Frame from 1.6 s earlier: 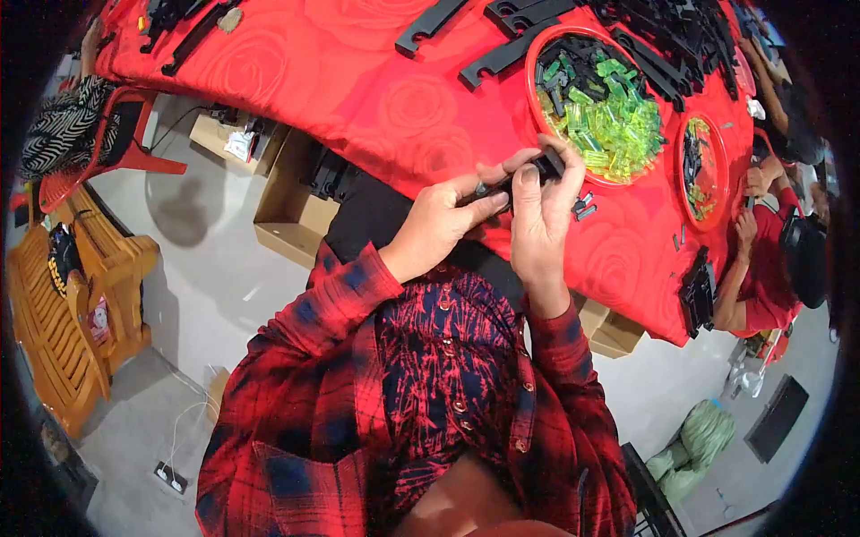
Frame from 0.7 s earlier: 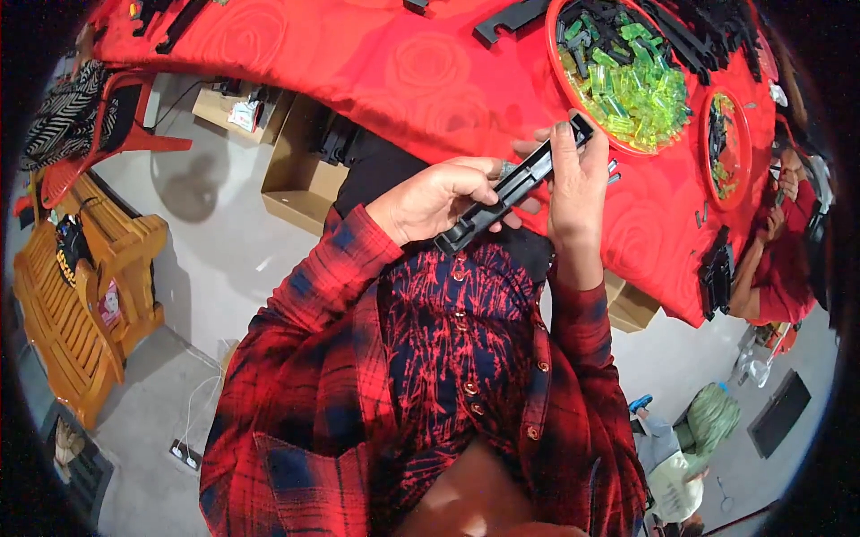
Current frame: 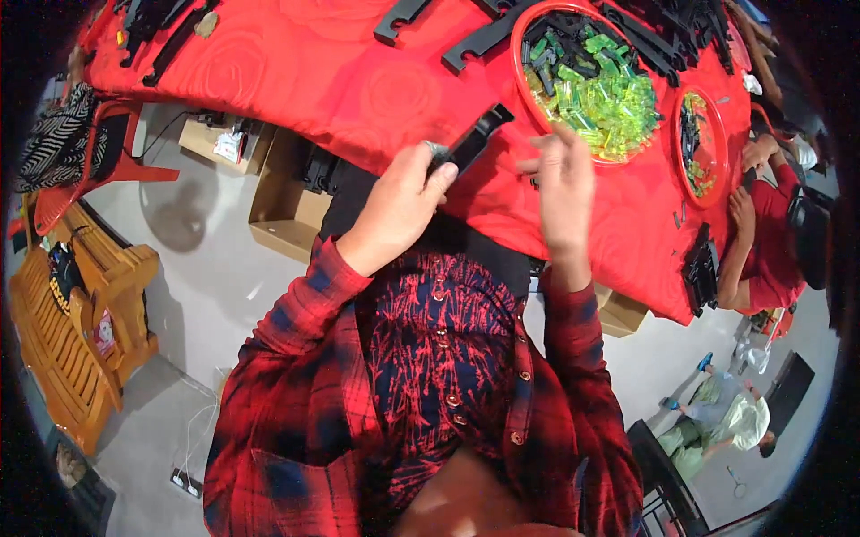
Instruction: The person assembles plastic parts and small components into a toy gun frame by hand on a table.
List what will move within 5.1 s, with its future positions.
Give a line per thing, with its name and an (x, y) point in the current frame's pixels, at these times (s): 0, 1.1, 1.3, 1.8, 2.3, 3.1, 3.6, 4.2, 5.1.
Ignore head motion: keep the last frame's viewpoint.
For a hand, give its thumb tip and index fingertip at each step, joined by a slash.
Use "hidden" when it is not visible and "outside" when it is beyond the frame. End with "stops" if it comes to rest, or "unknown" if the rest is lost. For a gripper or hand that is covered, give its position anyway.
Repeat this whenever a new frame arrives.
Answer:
small translucent green plastic piece: hidden hidden (513, 111) (478, 129) (477, 125) (477, 129) (491, 142) stops
left hand: (450, 170)/(438, 170) (431, 149)/(431, 129) (432, 145)/(430, 129) (446, 140)/(429, 132) (446, 141)/(432, 130) (449, 139)/(432, 131) (454, 153)/(439, 144) stops
right hand: (550, 140)/(551, 125) (580, 85)/(588, 85) (526, 108)/(525, 96) (482, 136)/(484, 123) (480, 132)/(484, 118) (480, 133)/(485, 120) (488, 143)/(498, 134) (487, 152)/(496, 138) (483, 151)/(491, 139)

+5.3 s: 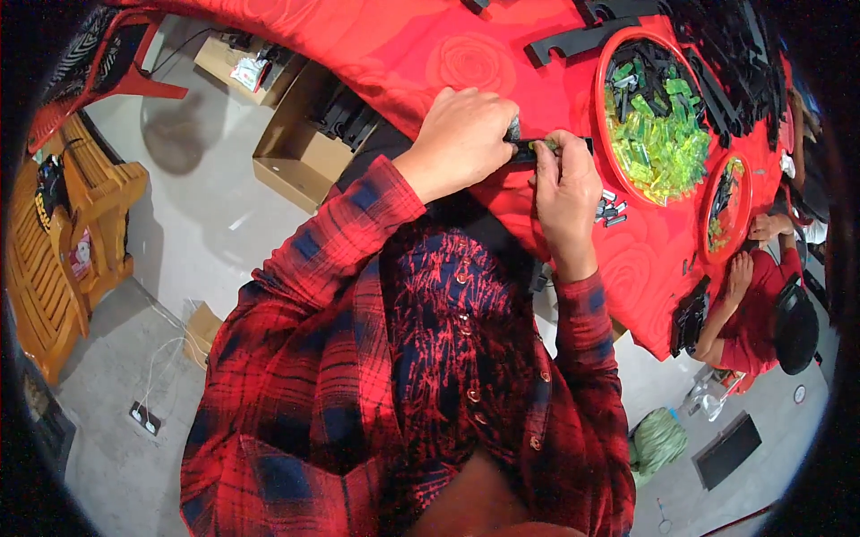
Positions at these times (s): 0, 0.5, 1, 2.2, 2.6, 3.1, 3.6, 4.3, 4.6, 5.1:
small translucent green plastic piece: (542, 145) (543, 146) (539, 146) (599, 181) (558, 152) (548, 151) stops
left hand: (508, 146)/(498, 131) (504, 140)/(496, 128) (503, 141)/(494, 128) (506, 156)/(532, 133) (508, 162)/(512, 123) (502, 161)/(498, 131) (503, 163)/(499, 131) (506, 160)/(499, 133) (505, 160)/(498, 133) (499, 154)/(500, 130)
right hand: (537, 148)/(550, 137) (542, 148)/(551, 143) (541, 148)/(551, 143) (614, 187)/(620, 177) (555, 153)/(566, 148) (545, 154)/(556, 148) (539, 154)/(549, 147) (550, 153)/(557, 145) stops

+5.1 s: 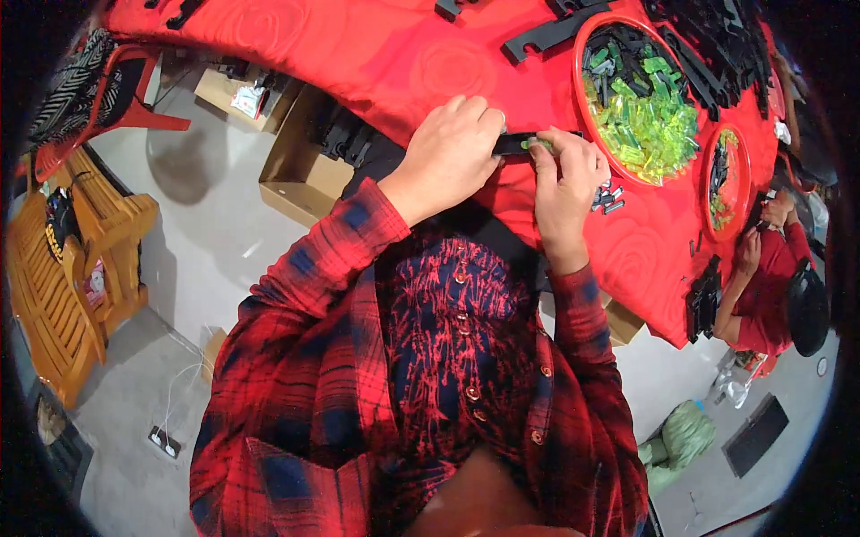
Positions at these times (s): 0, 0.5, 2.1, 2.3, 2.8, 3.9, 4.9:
black plastic toy gun slide: (505, 144) (519, 143) (505, 143) (503, 148) (505, 152) (528, 170) (532, 197)
small translucent green plastic piece: (535, 142) (591, 181) (540, 146) (540, 146) (539, 148) hidden hidden
left hand: (491, 155)/(488, 130) (486, 163)/(527, 161) (490, 161)/(475, 131) (493, 167)/(476, 139) (493, 168)/(481, 141) (502, 203)/(506, 161) (518, 211)/(506, 223)
right hand: (539, 146)/(545, 137) (593, 186)/(601, 179) (541, 146)/(550, 141) (539, 145)/(550, 139) (536, 144)/(544, 139) (593, 136)/(593, 126) (581, 151)/(577, 139)

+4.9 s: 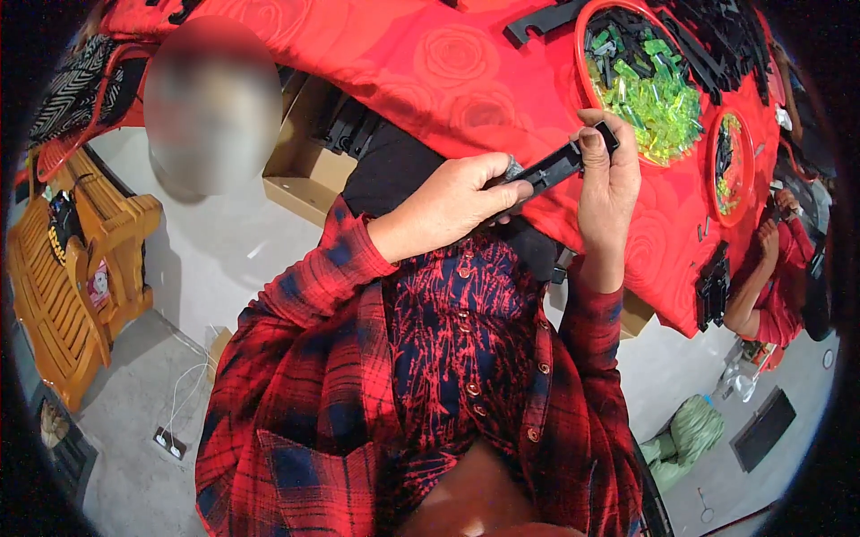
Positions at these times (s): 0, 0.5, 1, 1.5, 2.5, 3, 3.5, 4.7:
black plastic toy gun slide: (540, 176) (537, 187) (508, 169) (501, 149) (486, 152) (484, 153) (483, 156) (305, 134)
left hand: (527, 190)/(515, 204) (526, 194)/(518, 205) (496, 146)/(522, 176) (493, 150)/(512, 143) (479, 148)/(495, 145) (477, 152)/(489, 149) (477, 153)/(487, 153) (328, 163)/(312, 156)
right hand: (587, 128)/(582, 118) (581, 143)/(584, 136) (589, 141)/(606, 118) (495, 185)/(520, 136) (483, 187)/(502, 144) (481, 189)/(503, 144) (485, 189)/(500, 145) (566, 137)/(573, 108)

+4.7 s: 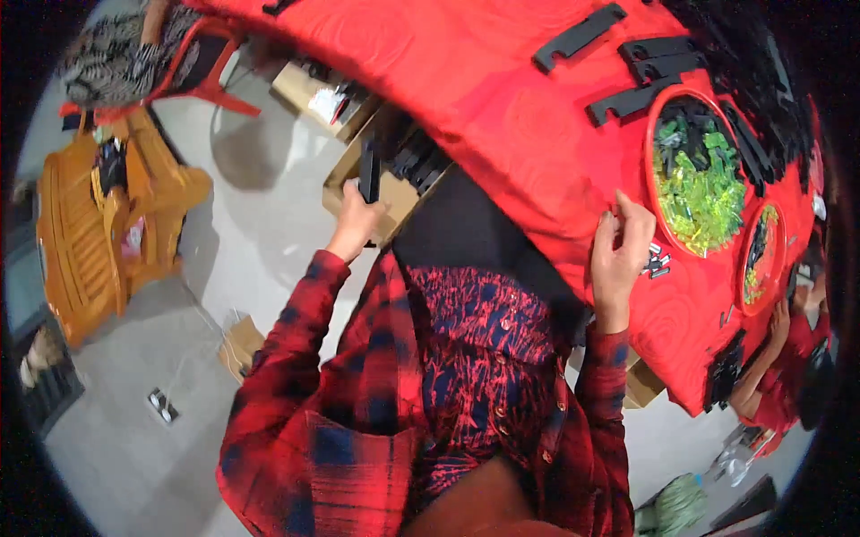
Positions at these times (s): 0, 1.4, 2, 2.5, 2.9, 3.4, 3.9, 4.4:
black plastic toy gun slide: (580, 36) (580, 36) (580, 36) (554, 30) (587, 179) (579, 197) stops
small translucent green plastic piece: hidden hidden hidden hidden hidden hidden (652, 185) (585, 194)
left hand: (387, 202)/(373, 192) (373, 172)/(368, 168) (523, 42)/(504, 6) (526, 46)/(515, 15) (569, 169)/(582, 168) (565, 173)/(590, 192) (567, 175)/(593, 192) (570, 177)/(588, 186)
right hand: (607, 218)/(616, 193) (571, 238)/(576, 218) (569, 226)/(576, 209) (569, 223)/(574, 207) (601, 222)/(609, 211) (664, 192)/(673, 186) (660, 191)/(663, 182) (597, 188)/(605, 184)

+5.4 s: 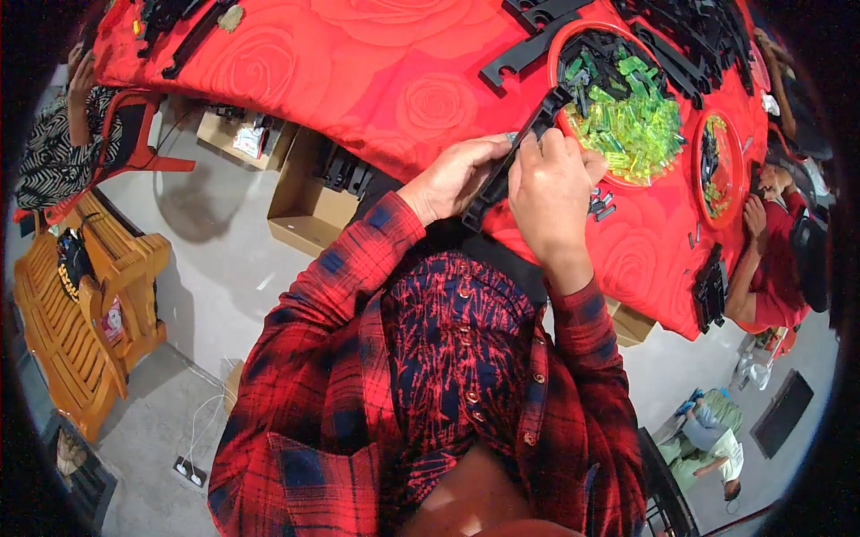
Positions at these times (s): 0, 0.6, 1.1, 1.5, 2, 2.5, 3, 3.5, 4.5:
black plastic toy gun slide: (513, 160) (509, 144) (509, 142) (507, 142) (510, 150) (506, 151) (511, 154) (506, 161) (508, 164)
left hand: (501, 141)/(524, 137) (492, 123)/(525, 139) (492, 122)/(521, 122) (492, 127)/(523, 124) (497, 129)/(526, 122) (488, 131)/(522, 128) (494, 138)/(527, 124) (490, 144)/(523, 134) (491, 159)/(513, 153)
right hand: (524, 153)/(528, 149) (532, 153)/(567, 127) (508, 147)/(535, 126) (502, 143)/(522, 138) (511, 144)/(517, 140) (524, 149)/(508, 136) (507, 157)/(517, 136) (498, 166)/(506, 153) (506, 161)/(501, 154)

